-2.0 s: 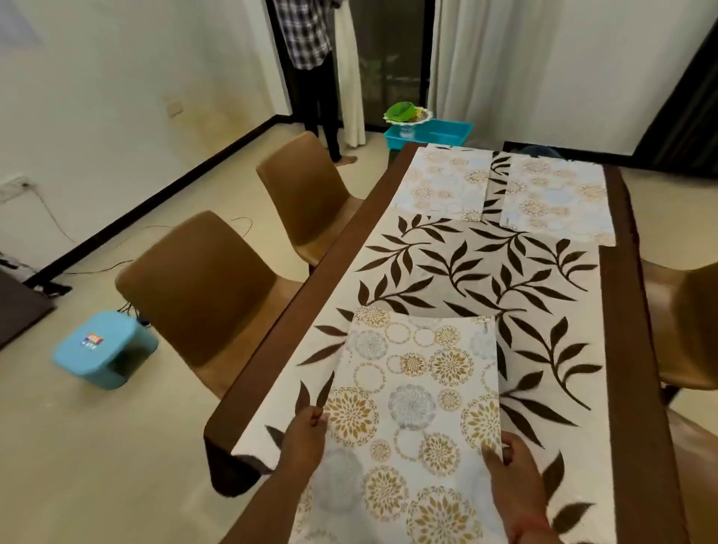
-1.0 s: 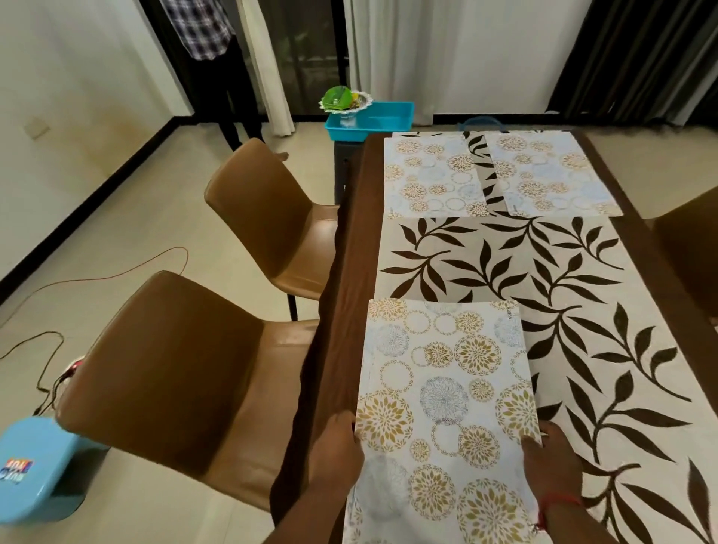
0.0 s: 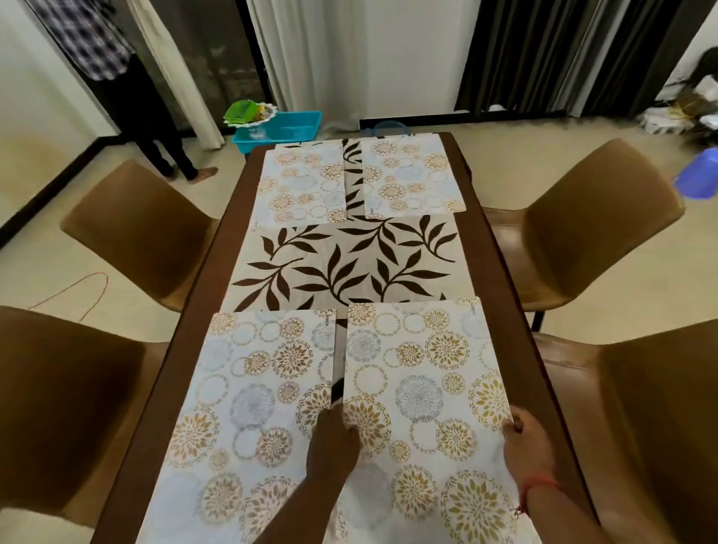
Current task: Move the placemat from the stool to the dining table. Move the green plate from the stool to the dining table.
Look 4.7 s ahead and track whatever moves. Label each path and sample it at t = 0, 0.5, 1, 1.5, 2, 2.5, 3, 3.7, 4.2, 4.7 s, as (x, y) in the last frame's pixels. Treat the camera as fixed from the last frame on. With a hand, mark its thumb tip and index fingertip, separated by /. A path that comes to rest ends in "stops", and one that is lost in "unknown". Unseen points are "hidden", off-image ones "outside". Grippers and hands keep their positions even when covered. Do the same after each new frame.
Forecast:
white placemat with gold circles: (426, 421) (446, 418) (456, 421) (465, 409) stops
left hand: (353, 423)/(340, 404) (368, 421)/(359, 404) (377, 427)/(372, 409) (321, 456)/(304, 438) outside outside outside outside outside (85, 132)/(104, 131)
right hand: (506, 423)/(498, 415) (523, 422)/(518, 409) (534, 429)/(543, 410) (407, 449)/(416, 409) outside outside outside outside outside/(36, 198) (96, 139)/(130, 145)

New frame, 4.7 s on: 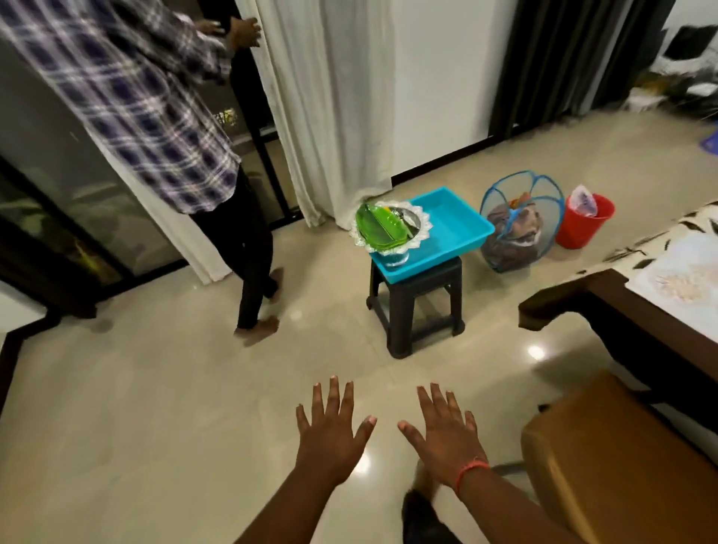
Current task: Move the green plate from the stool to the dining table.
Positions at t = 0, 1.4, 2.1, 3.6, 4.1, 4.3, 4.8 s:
green leaf-shaped plate: (380, 227) (378, 231) (377, 230) (687, 265) (712, 293) outside outside
green leaf-shaped plate: hidden hidden hidden hidden (707, 224) (699, 227) (703, 209)
left hand: (372, 414)/(349, 377) (364, 203)/(364, 203) (359, 199)/(365, 196) (688, 215)/(682, 228) (716, 213)/(710, 225) (702, 203)/(696, 218) (701, 184)/(695, 199)
right hand: (405, 418)/(422, 380) (390, 233)/(389, 238) (392, 237)/(394, 236) outside/(709, 290) outside outside outside

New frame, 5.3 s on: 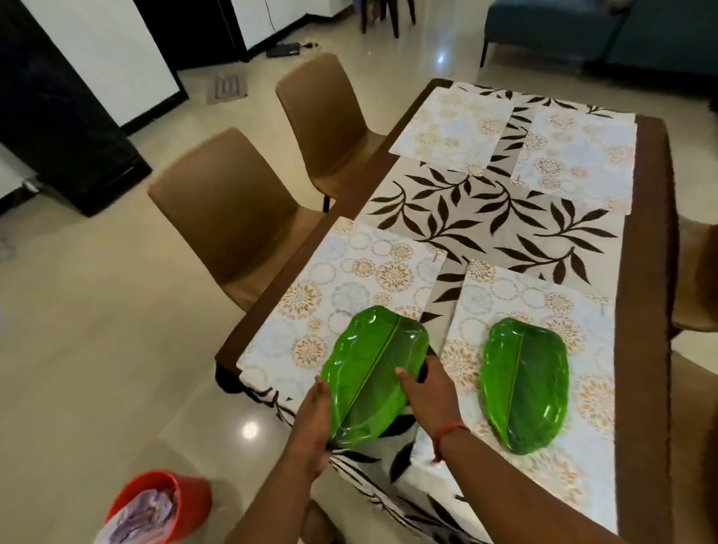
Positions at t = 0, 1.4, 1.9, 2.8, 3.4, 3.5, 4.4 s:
green leaf-shaped plate: (374, 375) (311, 280) hidden hidden hidden hidden hidden
green leaf-shaped plate: hidden (229, 301) (157, 242) (41, 179) (135, 96) (147, 89) (288, 29)
left hand: (319, 372)/(336, 374) (189, 298)/(205, 300) (116, 246)/(139, 245) (27, 191)/(34, 192) (119, 102)/(124, 102) (132, 95)/(136, 95) (277, 28)/(280, 29)
right hand: (397, 368)/(404, 361) (372, 299)/(381, 303) (175, 247)/(180, 255) (53, 173)/(58, 178) (143, 98)/(147, 100) (155, 94)/(159, 95) (293, 32)/(296, 34)

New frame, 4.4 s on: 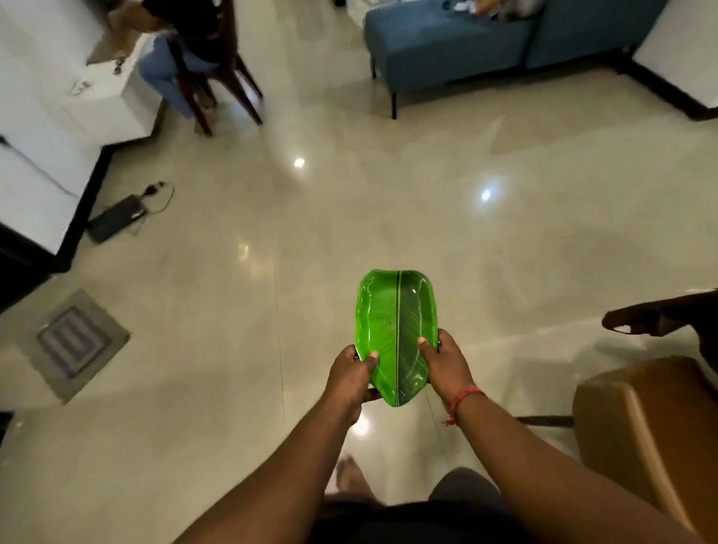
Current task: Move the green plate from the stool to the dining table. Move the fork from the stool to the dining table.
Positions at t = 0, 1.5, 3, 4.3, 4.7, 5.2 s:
green leaf-shaped plate: (397, 334) outside outside outside outside hidden
left hand: (374, 352)/(377, 347) outside outside outside outside outside
right hand: (419, 337)/(417, 332) outside outside outside outside outside

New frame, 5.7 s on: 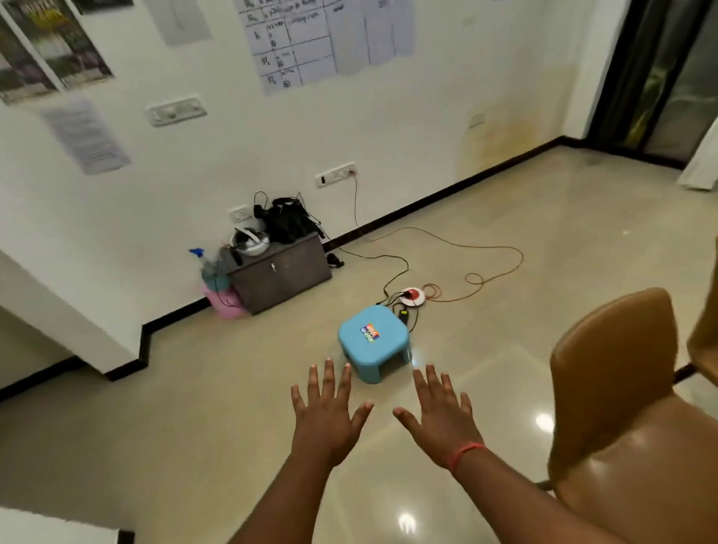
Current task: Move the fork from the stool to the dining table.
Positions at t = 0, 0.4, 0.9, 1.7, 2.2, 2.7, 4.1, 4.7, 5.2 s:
left hand: (367, 400)/(345, 362) (353, 303)/(337, 285) (436, 219)/(427, 214) (628, 172)/(628, 170) outside outside outside outside outside
right hand: (398, 406)/(416, 365) (377, 303)/(390, 287) (454, 225)/(468, 222) (646, 178)/(670, 188) outside outside outside outside outside

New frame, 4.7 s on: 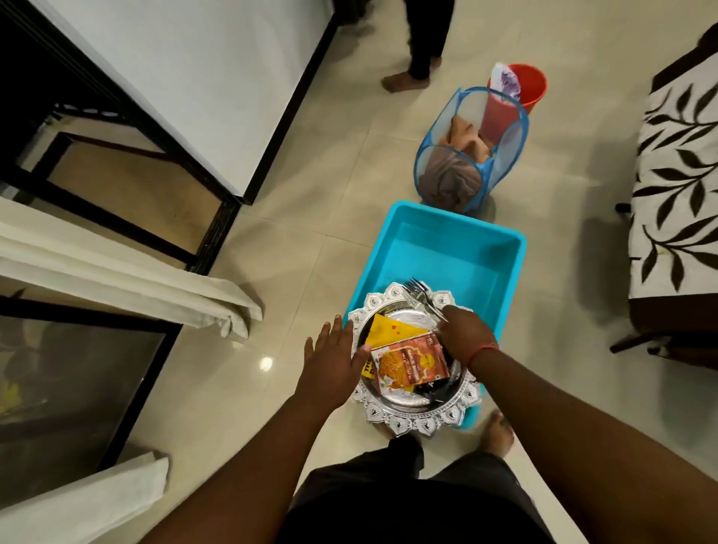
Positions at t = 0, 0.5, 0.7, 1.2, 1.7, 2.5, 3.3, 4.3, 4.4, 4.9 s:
bunch of steel forks: (429, 304) (576, 313) (705, 324) outside outside outside outside outside outside outside
left hand: (367, 341)/(351, 318) (590, 316)/(599, 330) (715, 325)/outside outside outside outside outside outside outside outside
right hand: (442, 324)/(442, 321) (586, 339)/(576, 340) outside outside outside outside outside outside outside outside

